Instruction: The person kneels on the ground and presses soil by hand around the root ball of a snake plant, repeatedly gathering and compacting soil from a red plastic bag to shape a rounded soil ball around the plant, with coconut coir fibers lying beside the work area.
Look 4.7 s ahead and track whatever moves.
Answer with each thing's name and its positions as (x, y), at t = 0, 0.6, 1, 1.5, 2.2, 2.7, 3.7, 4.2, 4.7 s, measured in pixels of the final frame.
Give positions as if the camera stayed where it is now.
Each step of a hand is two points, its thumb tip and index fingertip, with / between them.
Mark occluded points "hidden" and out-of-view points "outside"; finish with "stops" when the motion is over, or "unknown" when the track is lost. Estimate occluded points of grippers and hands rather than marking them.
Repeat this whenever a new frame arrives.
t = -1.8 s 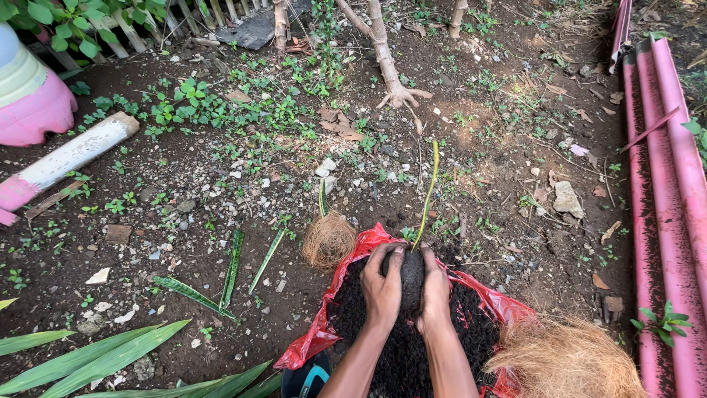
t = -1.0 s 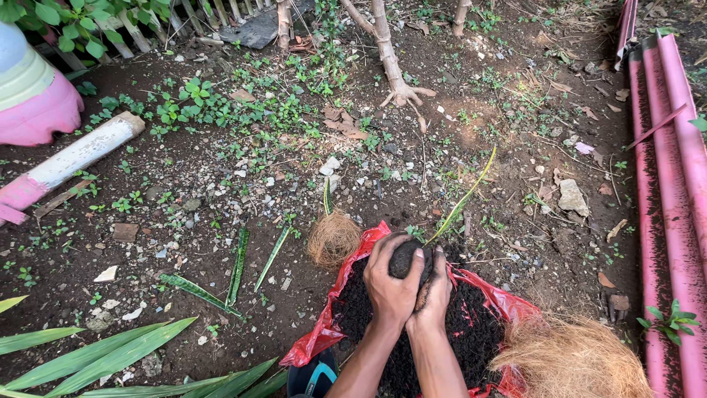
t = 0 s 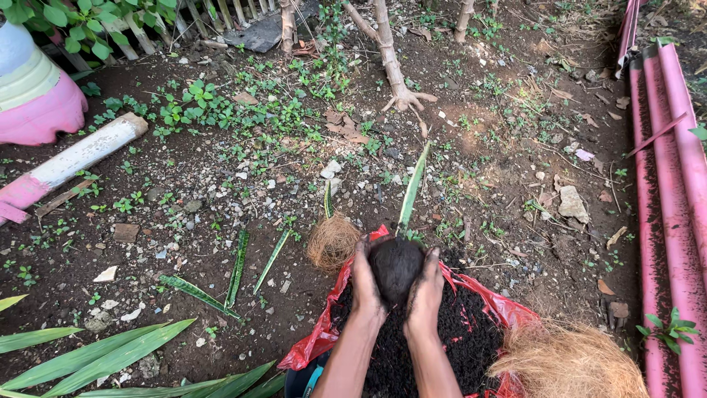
left hand: (362, 241)/(388, 239) (380, 246)/(392, 243) (380, 246)/(397, 243) (389, 247)/(395, 238) (376, 240)/(392, 250) (363, 236)/(398, 243) (368, 245)/(397, 243) (357, 242)/(391, 239) (355, 244)/(399, 241)
right hand: (437, 254)/(417, 249) (404, 266)/(416, 245) (421, 265)/(425, 239) (427, 257)/(420, 250) (410, 258)/(415, 251) (417, 253)/(416, 232) (428, 255)/(435, 243) (405, 259)/(416, 240) (390, 269)/(395, 246)

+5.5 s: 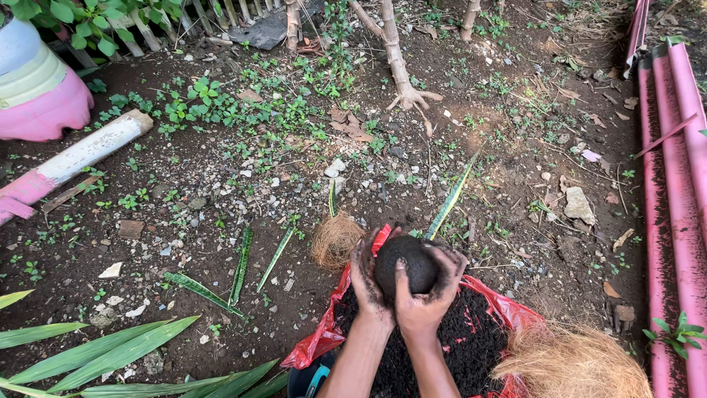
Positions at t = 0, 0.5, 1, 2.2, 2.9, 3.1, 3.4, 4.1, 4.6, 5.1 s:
soil ball with snake plant: (405, 266) (386, 264) (404, 260) (419, 273) (418, 274) (414, 271) (402, 271) (405, 265) (400, 267) (416, 270)
left hand: (355, 246)/(380, 231) (353, 250)/(374, 233) (381, 245)/(391, 224) (396, 246)/(409, 245) (406, 255)/(406, 243) (408, 259)/(401, 241) (397, 261)/(392, 239) (402, 244)/(399, 234) (372, 240)/(393, 236) (394, 244)/(401, 239)
right hand: (405, 264)/(429, 249) (407, 254)/(429, 236) (439, 251)/(420, 242) (468, 262)/(441, 247) (491, 268)/(456, 250) (474, 252)/(444, 241) (435, 244)/(415, 242) (439, 252)/(421, 247) (440, 250)/(425, 238) (454, 251)/(433, 242)

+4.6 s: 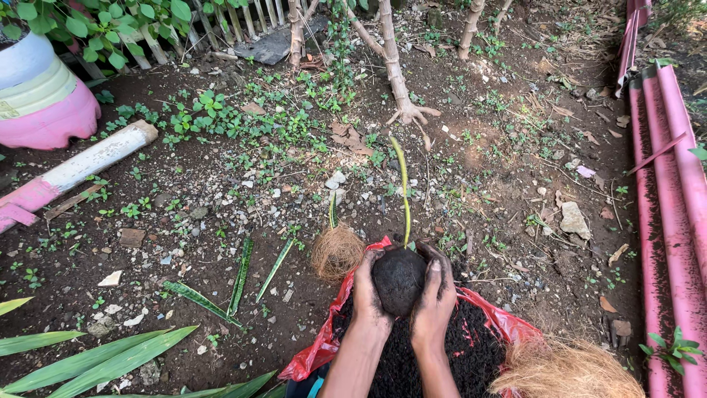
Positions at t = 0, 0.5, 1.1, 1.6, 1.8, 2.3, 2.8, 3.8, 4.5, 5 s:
soil ball with snake plant: (399, 279) (414, 282) (402, 270) (410, 283) (412, 286) (403, 279) (410, 281) (392, 268) (398, 267) (402, 268)
left hand: (371, 252)/(392, 248) (393, 257)/(400, 251) (406, 260)/(390, 243) (390, 256)/(407, 254) (393, 258)/(411, 256) (384, 263)/(395, 243) (412, 265)/(407, 248) (372, 251)/(385, 244) (396, 265)/(387, 246) (407, 273)/(399, 250)
right hand: (438, 263)/(424, 250) (452, 264)/(431, 254) (434, 263)/(436, 234) (408, 280)/(412, 256) (411, 279)/(414, 261) (446, 252)/(421, 244) (436, 262)/(429, 263) (417, 260)/(410, 239) (421, 264)/(420, 240) (427, 260)/(424, 240)

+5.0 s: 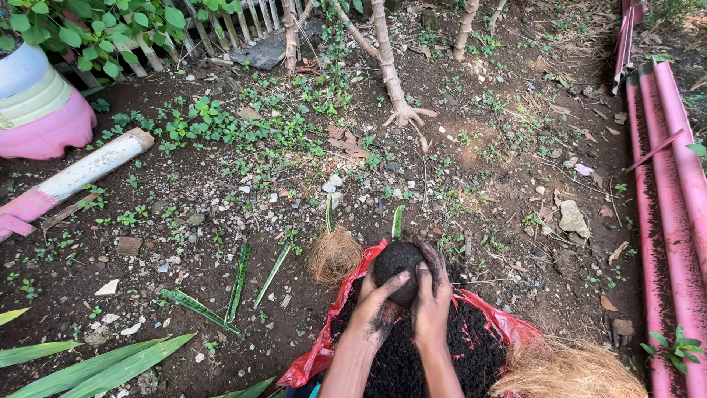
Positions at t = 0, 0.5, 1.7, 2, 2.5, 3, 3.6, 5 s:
soil ball with snake plant: (399, 272) (397, 269) (384, 271) (392, 278) (396, 289) (400, 286) (363, 277) (335, 274)
left hand: (404, 277)/(395, 254) (389, 264)/(389, 248) (367, 252)/(384, 245) (367, 256)/(382, 249) (400, 290)/(392, 265) (400, 265)/(394, 253) (330, 258)/(350, 250) (303, 270)/(322, 253)
right hand: (423, 264)/(420, 243) (399, 274)/(410, 242) (381, 296)/(388, 254) (433, 253)/(426, 236) (429, 268)/(405, 267) (432, 267)/(419, 265) (367, 272)/(392, 255) (367, 279)/(385, 255)

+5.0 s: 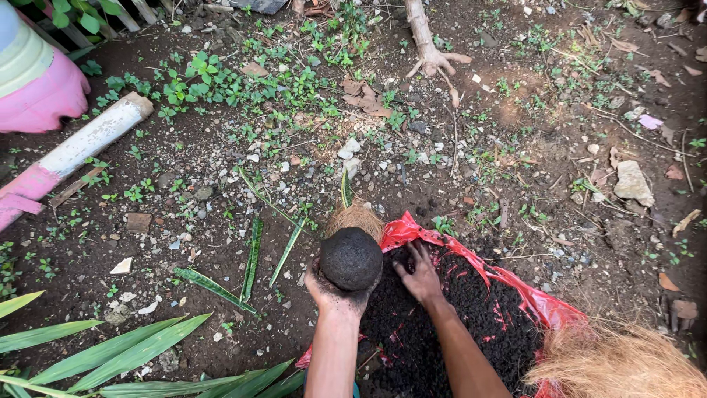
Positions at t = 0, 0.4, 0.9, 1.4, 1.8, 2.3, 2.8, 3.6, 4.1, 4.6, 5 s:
soil ball with snake plant: (351, 260) (340, 258) (350, 261) (359, 262) (366, 264) (367, 264) (369, 265) (369, 266) (369, 265) (373, 265) (378, 269)
handful of dark soil: hidden hidden hidden hidden hidden hidden hidden hidden hidden (460, 328) (464, 310)
left hand: (315, 257)/(336, 236) (301, 262)/(326, 239) (310, 259)/(334, 239) (316, 264)/(344, 239) (322, 263)/(352, 240) (322, 258)/(351, 237) (325, 262)/(353, 241) (326, 264)/(355, 242) (326, 260)/(357, 240) (329, 261)/(362, 241) (334, 258)/(366, 240)
right hand: (388, 261)/(408, 232) (369, 314)/(382, 268) (383, 319)/(384, 291) (431, 304)/(425, 282) (409, 336)/(420, 302) outside/(423, 336) (434, 363)/(418, 328) (433, 353)/(417, 318) (435, 347)/(423, 317) (468, 302)/(459, 290) (471, 276)/(465, 266)

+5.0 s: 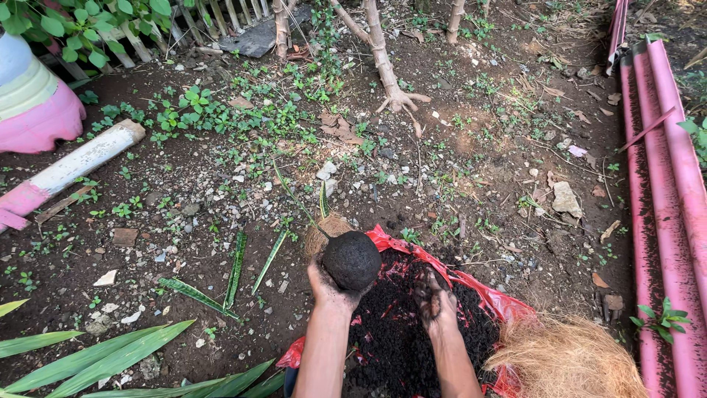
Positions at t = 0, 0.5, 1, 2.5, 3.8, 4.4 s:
soil ball with snake plant: (351, 262) (354, 263) (359, 265) (363, 265) (382, 260) (409, 217)
handful of dark soil: (425, 296) (436, 273) (434, 286) (440, 260) (460, 278) (483, 239)
left hand: (313, 253)/(341, 238) (316, 253)/(344, 241) (322, 257)/(349, 244) (324, 256)/(354, 243) (345, 245)/(367, 234) (384, 205)/(394, 200)
right hand: (430, 266)/(425, 259) (456, 251)/(436, 251) (454, 256)/(444, 269) (460, 245)/(443, 228) (492, 255)/(459, 260) (514, 206)/(494, 237)

